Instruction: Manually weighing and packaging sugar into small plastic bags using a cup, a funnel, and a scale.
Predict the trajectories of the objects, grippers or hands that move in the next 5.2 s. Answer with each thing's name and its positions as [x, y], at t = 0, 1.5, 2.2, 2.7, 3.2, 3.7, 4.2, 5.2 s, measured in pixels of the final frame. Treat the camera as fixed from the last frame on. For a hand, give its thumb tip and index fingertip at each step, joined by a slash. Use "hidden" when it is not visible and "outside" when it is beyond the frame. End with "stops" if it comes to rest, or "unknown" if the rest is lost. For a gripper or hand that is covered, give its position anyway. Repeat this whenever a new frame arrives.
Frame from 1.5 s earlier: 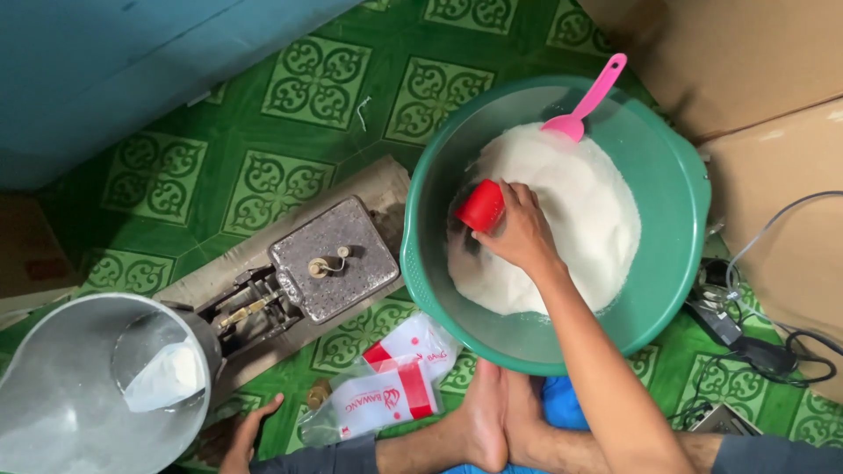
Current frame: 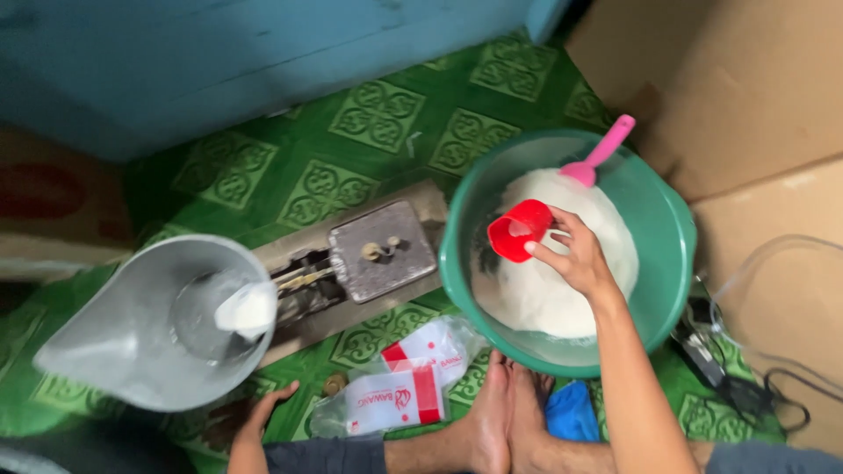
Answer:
red plastic cup: [519, 230] [166, 308] [164, 307] [164, 308] [162, 309] [165, 309] [161, 312] [355, 276]
left hand: [294, 388]/[288, 403] [287, 389]/[200, 430] [286, 388]/[199, 432] [285, 388]/[198, 432] [286, 388]/[199, 432] [285, 389]/[199, 432] [285, 388]/[198, 432] [288, 388]/[207, 417]
right hand: [532, 251]/[545, 211] [201, 346]/[163, 270] [201, 346]/[160, 270] [202, 346]/[158, 272] [203, 347]/[154, 274] [204, 345]/[157, 274] [203, 348]/[151, 278] [360, 303]/[372, 243]

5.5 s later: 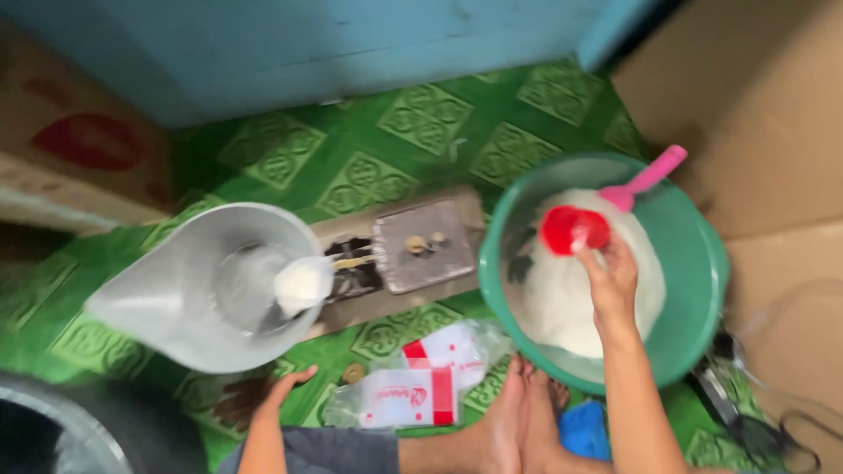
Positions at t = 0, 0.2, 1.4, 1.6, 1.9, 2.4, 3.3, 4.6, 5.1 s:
red plastic cup: [574, 230] [592, 267] [583, 273] [590, 267] [600, 265] [582, 253] [292, 250] [260, 264] [261, 259]
left hand: [313, 370]/[299, 378] [313, 368]/[301, 379] [333, 377]/[328, 389] [335, 375]/[331, 386] [335, 414]/[340, 376] [313, 377]/[302, 392] [311, 370]/[220, 399] [305, 372]/[215, 404] [307, 370]/[214, 404]
right hand: [580, 251]/[593, 231] [579, 290]/[619, 255] [574, 290]/[606, 270] [583, 284]/[614, 265] [597, 291]/[622, 262] [582, 285]/[607, 245] [310, 301]/[304, 211] [287, 310]/[269, 228] [292, 303]/[270, 224]

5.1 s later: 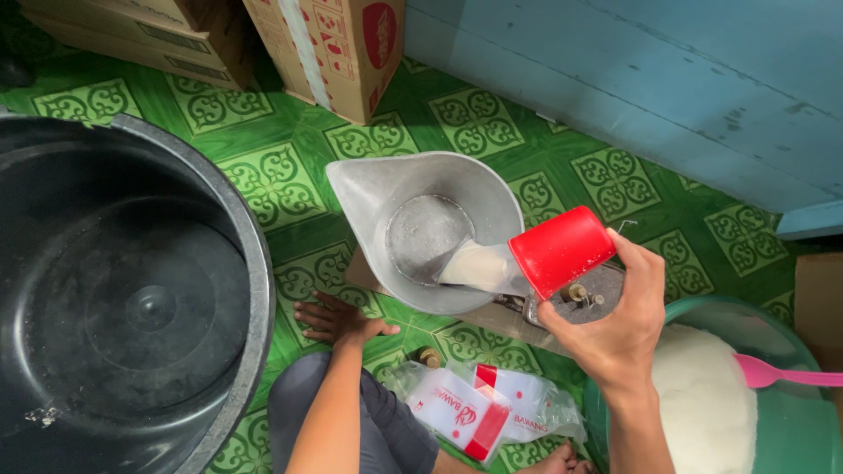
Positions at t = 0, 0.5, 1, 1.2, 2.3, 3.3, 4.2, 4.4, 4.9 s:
red plastic cup: [561, 250] [586, 260] [774, 380] [756, 434] [686, 422] [801, 430] [612, 279] [588, 269] [575, 262]
left hand: [396, 322]/[312, 297] [395, 328]/[317, 293] [393, 328]/[349, 299] [383, 329]/[366, 329] [400, 344]/[384, 347] [384, 336]/[359, 338] [398, 339]/[317, 301] [398, 330]/[313, 301] [396, 332]/[310, 304]
right hand: [549, 300]/[609, 234] [558, 302]/[627, 248] [744, 402]/[807, 394] [725, 442]/[810, 451] [680, 443]/[709, 428] [787, 471]/[834, 432] [577, 333]/[670, 261] [571, 322]/[638, 251] [558, 311]/[622, 244]

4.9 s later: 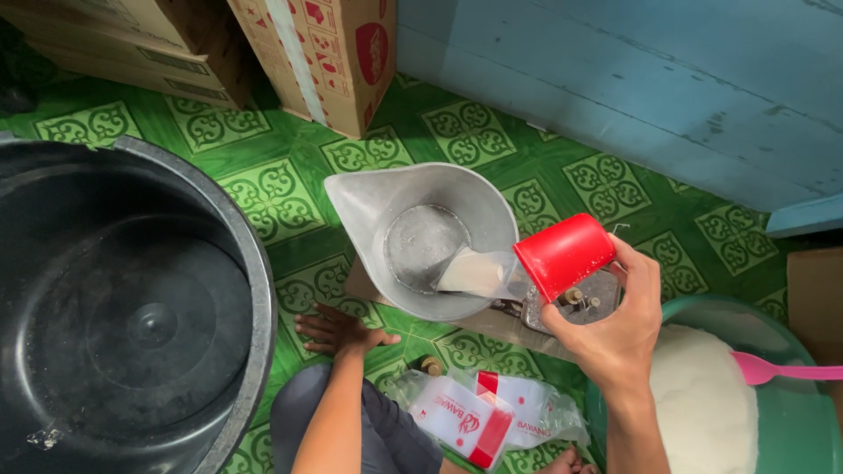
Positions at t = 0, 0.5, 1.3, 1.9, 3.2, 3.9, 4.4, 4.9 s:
red plastic cup: [565, 257] [567, 257] [567, 257] [567, 258] [627, 292] [750, 437] [688, 414] [665, 416]
left hand: [396, 333]/[313, 308] [396, 333]/[313, 307] [395, 333]/[311, 307] [398, 331]/[313, 308] [399, 334]/[323, 304] [378, 352]/[377, 345] [392, 351]/[374, 359] [398, 352]/[384, 360]
right hand: [550, 303]/[607, 239] [552, 304]/[609, 239] [554, 306]/[611, 240] [555, 306]/[612, 240] [605, 330]/[667, 284] [717, 452]/[797, 452] [662, 429]/[721, 421] [653, 442]/[691, 413]

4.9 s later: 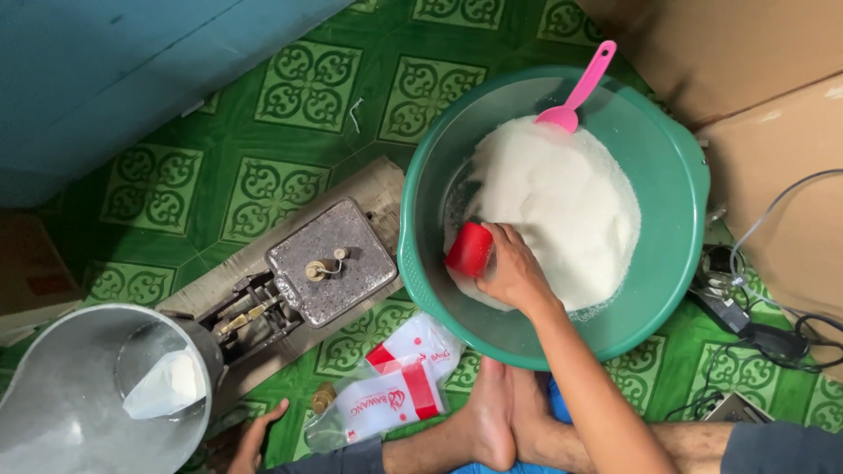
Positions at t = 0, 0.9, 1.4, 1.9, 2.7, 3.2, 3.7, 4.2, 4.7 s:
red plastic cup: [469, 249] [494, 239] [399, 291] [66, 432] outside outside outside outside [49, 425]
left hand: [285, 405]/[291, 414] [288, 435]/[289, 418] [282, 409]/[289, 409] [271, 412]/[197, 463] [256, 428]/outside [252, 430]/outside [254, 427]/outside [255, 427]/outside [256, 429]/outside
right hand: [479, 279]/[484, 223] [509, 281]/[525, 215] [425, 348]/[428, 257] outside/[60, 397] outside outside outside outside outside/[53, 378]

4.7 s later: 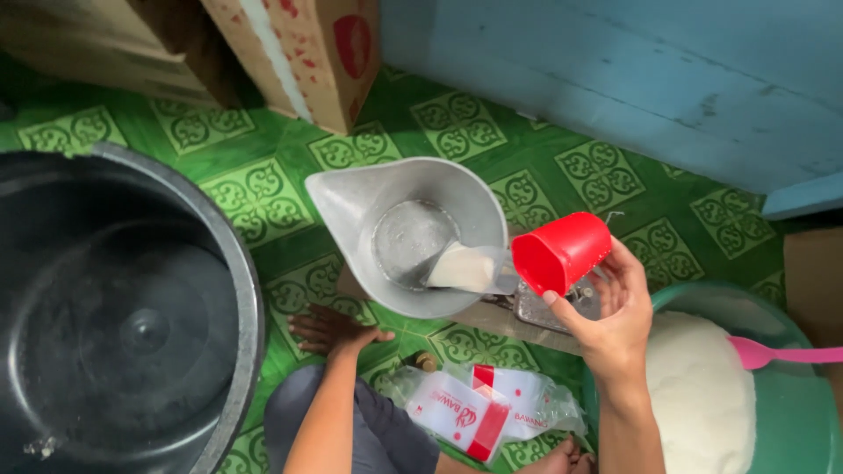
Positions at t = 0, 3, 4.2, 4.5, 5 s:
red plastic cup: [561, 253] [695, 436] [758, 317] [624, 269] [555, 274]
right hand: [535, 299]/[602, 239] [691, 460]/[720, 434] [796, 373]/[790, 288] [650, 331]/[662, 232] [562, 333]/[595, 247]

